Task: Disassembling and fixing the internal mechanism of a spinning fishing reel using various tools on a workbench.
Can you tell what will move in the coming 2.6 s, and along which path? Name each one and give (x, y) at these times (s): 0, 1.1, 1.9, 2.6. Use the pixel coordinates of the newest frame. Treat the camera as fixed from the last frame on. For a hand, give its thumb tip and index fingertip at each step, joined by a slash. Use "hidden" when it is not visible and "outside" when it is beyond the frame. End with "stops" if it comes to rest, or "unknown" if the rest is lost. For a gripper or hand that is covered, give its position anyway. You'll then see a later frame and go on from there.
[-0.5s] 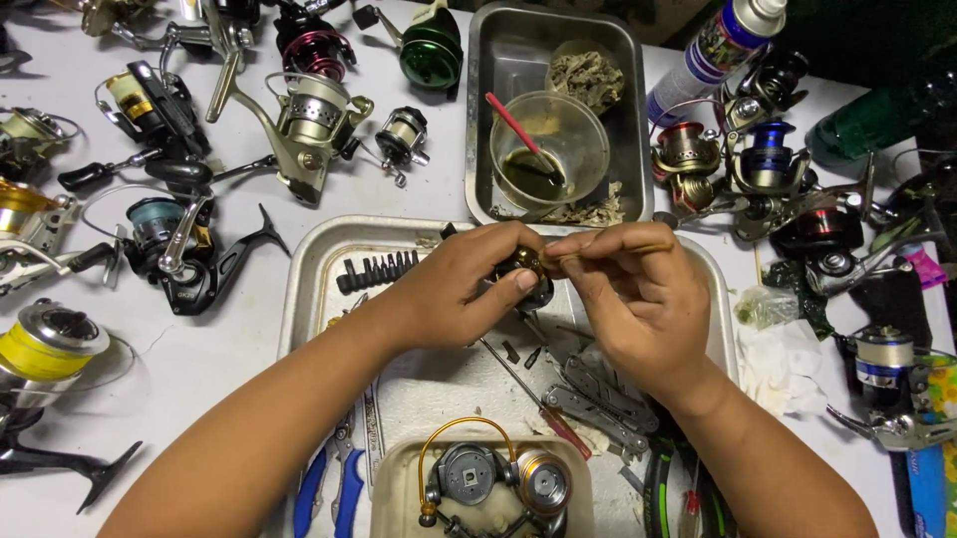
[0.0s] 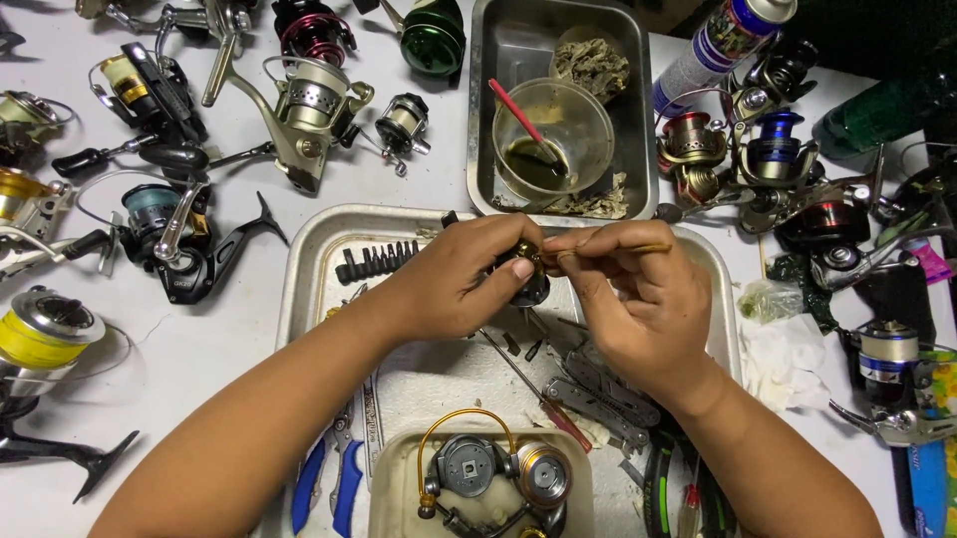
right hand: (565, 262)/(586, 251) (568, 261)/(590, 258) (579, 285)/(570, 282) (564, 257)/(570, 269)

